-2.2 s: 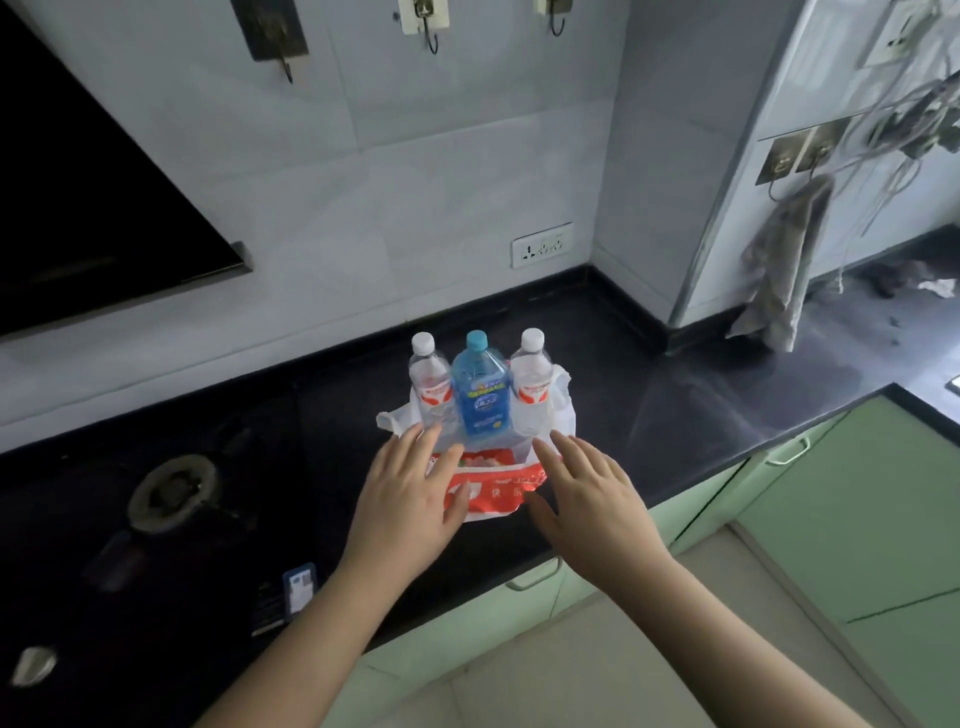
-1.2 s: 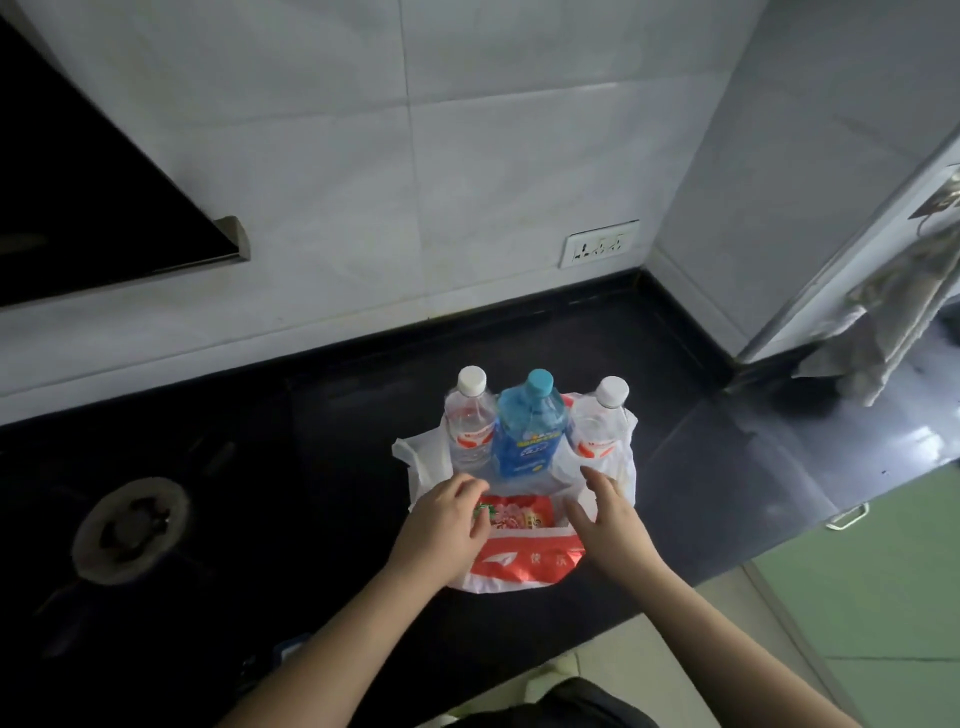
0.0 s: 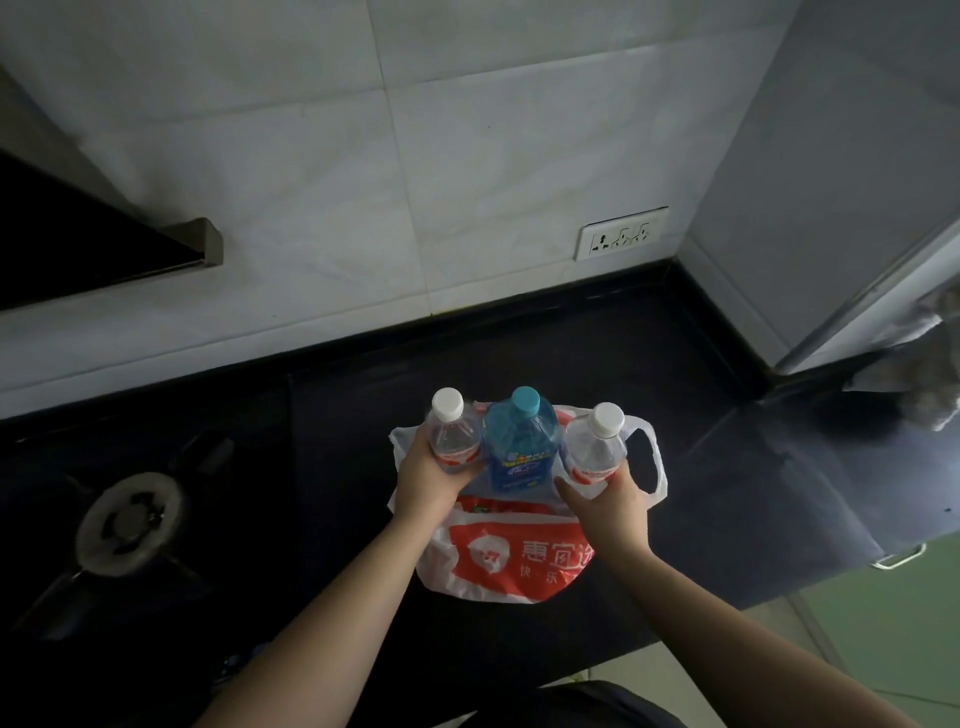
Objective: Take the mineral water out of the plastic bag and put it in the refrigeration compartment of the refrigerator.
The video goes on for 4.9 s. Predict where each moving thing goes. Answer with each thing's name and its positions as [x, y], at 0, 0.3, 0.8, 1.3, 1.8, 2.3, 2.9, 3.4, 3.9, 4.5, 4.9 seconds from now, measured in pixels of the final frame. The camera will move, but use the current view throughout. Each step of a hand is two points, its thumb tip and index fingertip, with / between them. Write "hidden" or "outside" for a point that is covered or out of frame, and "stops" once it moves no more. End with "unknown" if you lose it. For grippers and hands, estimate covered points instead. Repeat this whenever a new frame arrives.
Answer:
clear water bottle with red and white label: [454, 440] [441, 460] [448, 536] [416, 565] [416, 679] outside hidden hidden hidden hidden hidden
clear water bottle with red and white label: [593, 452] [601, 469] [595, 522] [616, 563] [690, 596] outside hidden hidden hidden hidden hidden
left hand: [490, 461]/[455, 427] [484, 488]/[452, 456] [485, 576]/[460, 521] [466, 608]/[434, 528] outside/[451, 583] outside unknown
right hand: [555, 480]/[589, 450] [560, 495]/[593, 463] [549, 565]/[589, 513] [562, 613]/[591, 556] [716, 683]/[628, 577] outside unknown

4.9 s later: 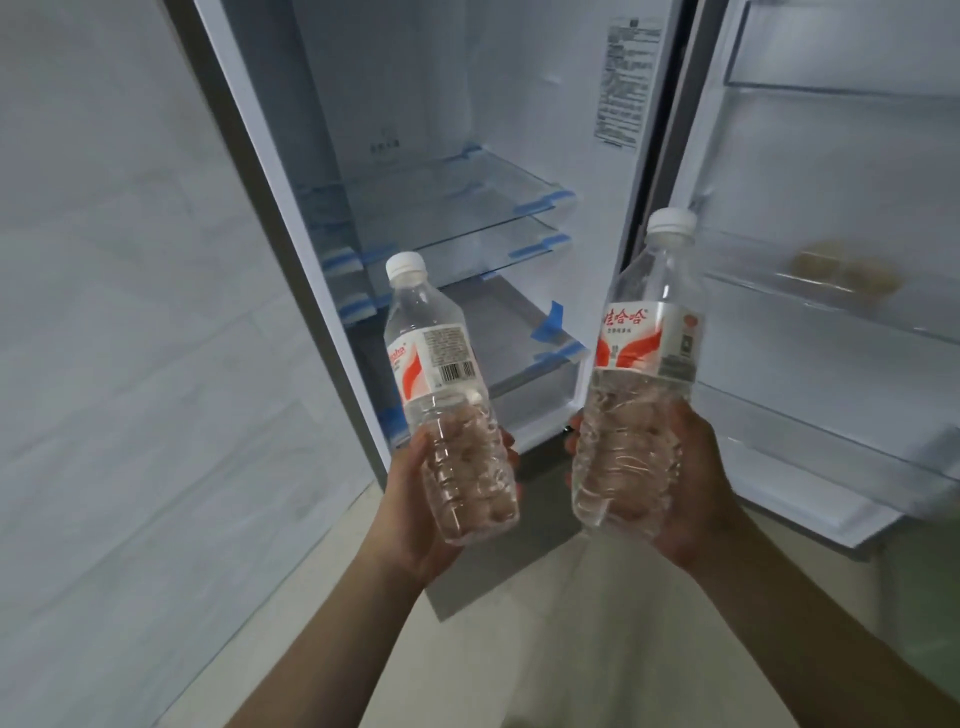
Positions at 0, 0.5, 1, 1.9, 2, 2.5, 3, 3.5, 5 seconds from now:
clear water bottle with red and white label: [449, 402] [508, 173] [472, 164] [393, 145] [394, 144] [390, 130] [385, 125] stops
clear water bottle with red and white label: [641, 377] [637, 151] [581, 125] [466, 120] [463, 120] [435, 117] [420, 114] [416, 114] [413, 123]
left hand: [454, 425]/[502, 425] [514, 216]/[541, 229] [500, 199]/[473, 201] [423, 176]/[385, 169] [423, 173]/[388, 165] [417, 160]/[389, 149] [403, 156]/[381, 146] [402, 156]/[373, 156] [412, 200]/[385, 182]
right hand: [654, 398]/[588, 394] [636, 178]/[587, 196] [565, 157]/[549, 153] [452, 156]/[463, 139] [448, 155]/[458, 136] [430, 146]/[436, 135] [421, 142]/[421, 135] [418, 146]/[419, 138] [419, 181]/[421, 180]

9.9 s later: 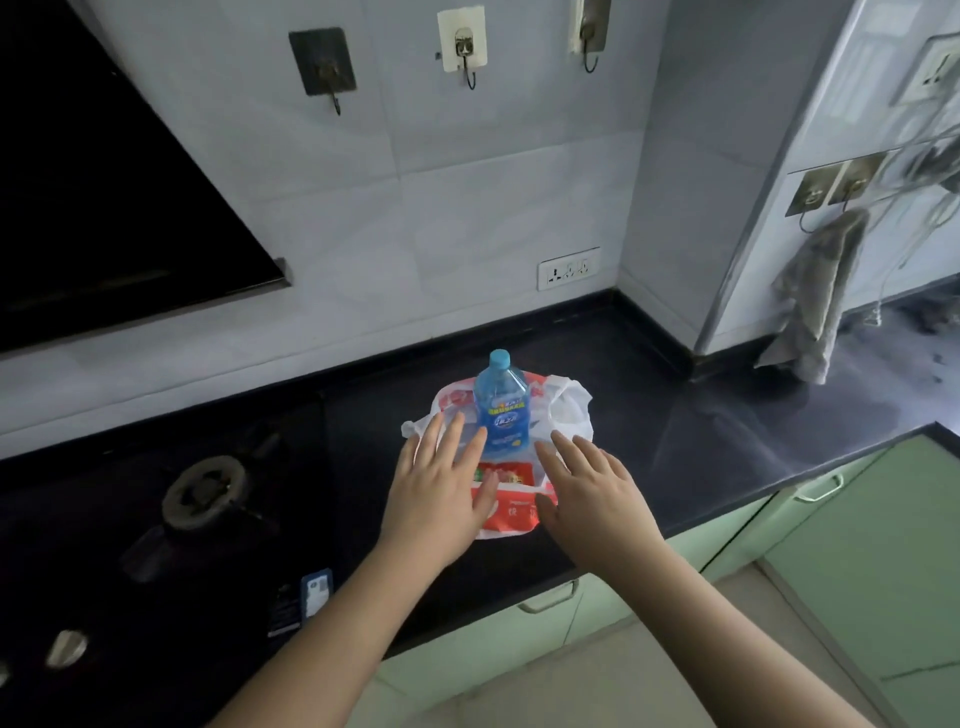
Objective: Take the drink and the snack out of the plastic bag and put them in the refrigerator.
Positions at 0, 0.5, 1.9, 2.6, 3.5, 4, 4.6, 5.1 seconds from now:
blue drink bottle: [502, 405] [502, 405] [500, 406] [503, 408] [459, 333] [383, 324] [369, 373] [422, 430]
red snack packet: [507, 474] [507, 474] [507, 474] [488, 467] [497, 415] [495, 402] [521, 376] [555, 389]
left hand: [498, 469]/[481, 420] [473, 455]/[460, 419] [507, 434]/[474, 393] [517, 425]/[489, 393] [473, 349]/[453, 320] [367, 308]/[384, 296] [343, 350]/[387, 346] [421, 405]/[426, 403]
right hand: [529, 488]/[534, 430] [500, 469]/[502, 435] [501, 486]/[499, 452] [516, 463]/[512, 452] [529, 421]/[532, 417] [505, 412]/[515, 388] [528, 390]/[535, 372] [569, 386]/[560, 380]

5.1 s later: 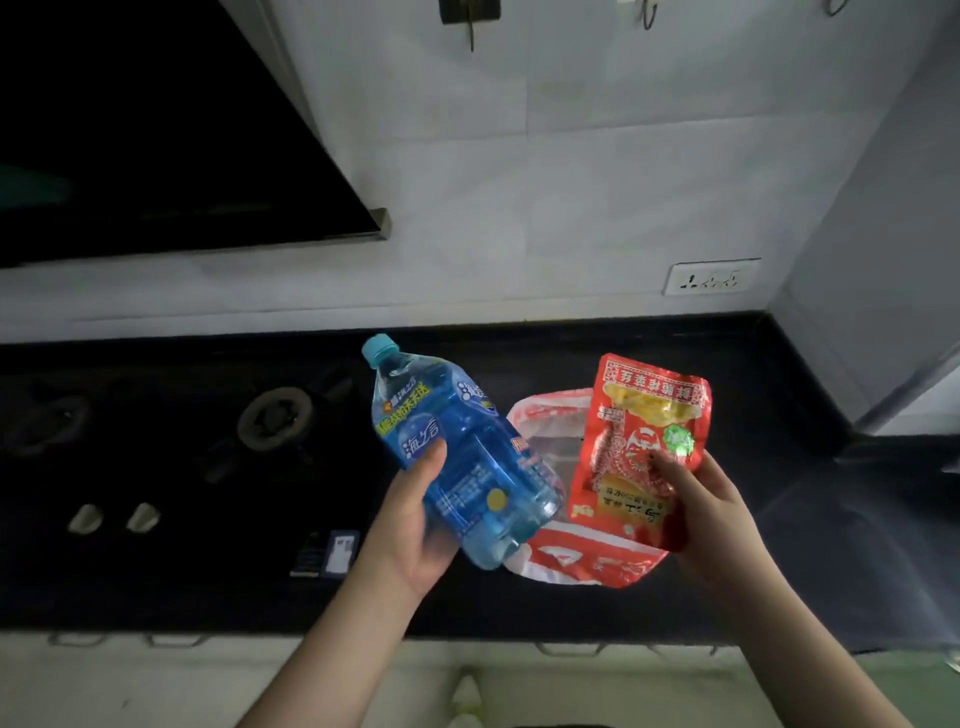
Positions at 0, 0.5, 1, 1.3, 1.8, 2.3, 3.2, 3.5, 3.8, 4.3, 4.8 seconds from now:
blue drink bottle: [461, 456] [270, 653] outside hidden hidden hidden hidden hidden hidden hidden hidden
red snack packet: [639, 452] [479, 528] outside outside hidden hidden hidden hidden hidden hidden hidden
left hand: [459, 438]/[477, 421] [257, 655]/[277, 597] outside unknown
right hand: [659, 452]/[650, 437] [497, 517]/[490, 498] outside outside unknown

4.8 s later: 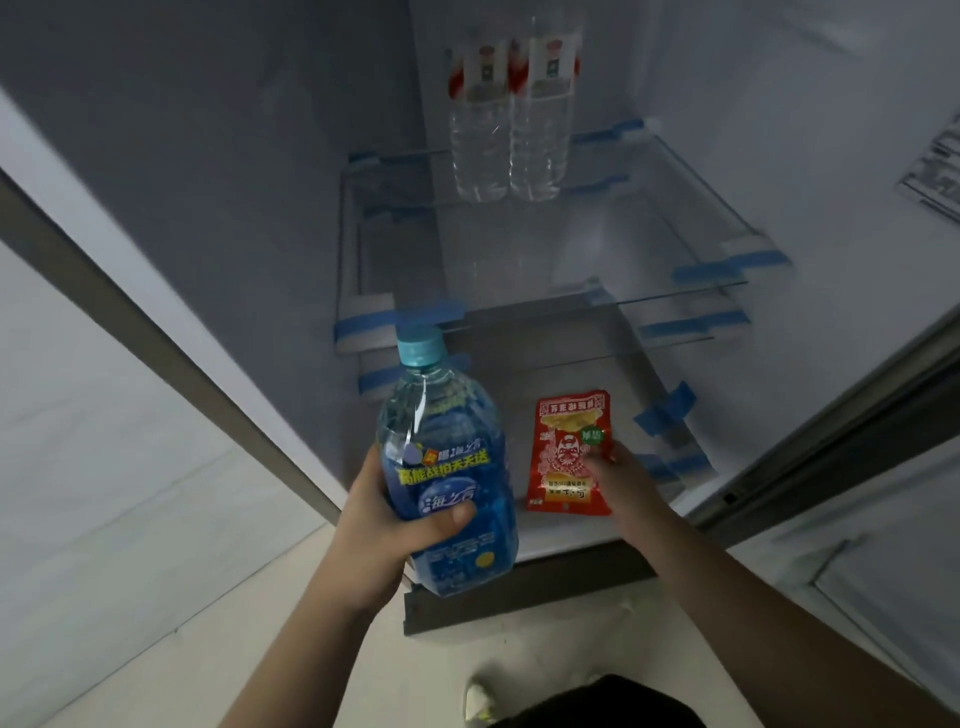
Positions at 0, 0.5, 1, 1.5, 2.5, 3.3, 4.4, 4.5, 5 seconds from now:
blue drink bottle: [447, 468] [452, 452] [448, 454] [482, 419] [594, 181] [542, 129] [534, 135] stops
red snack packet: [570, 453] [521, 412] [509, 416] [533, 406] stops
left hand: [475, 504]/[446, 451] [484, 481]/[445, 435] [482, 482]/[433, 438] [508, 455]/[463, 398] [607, 247]/[559, 182] [548, 192]/[500, 121] [516, 246]/[485, 186] [515, 245]/[484, 183] [508, 278]/[470, 234]
right hand: [580, 449]/[579, 451] [530, 405]/[527, 419] [531, 402]/[535, 414] [580, 394]/[564, 387] [595, 177]/[613, 62] [540, 133]/[558, 51] [549, 236]/[568, 194] [550, 232]/[568, 192] [596, 261]/[603, 239]

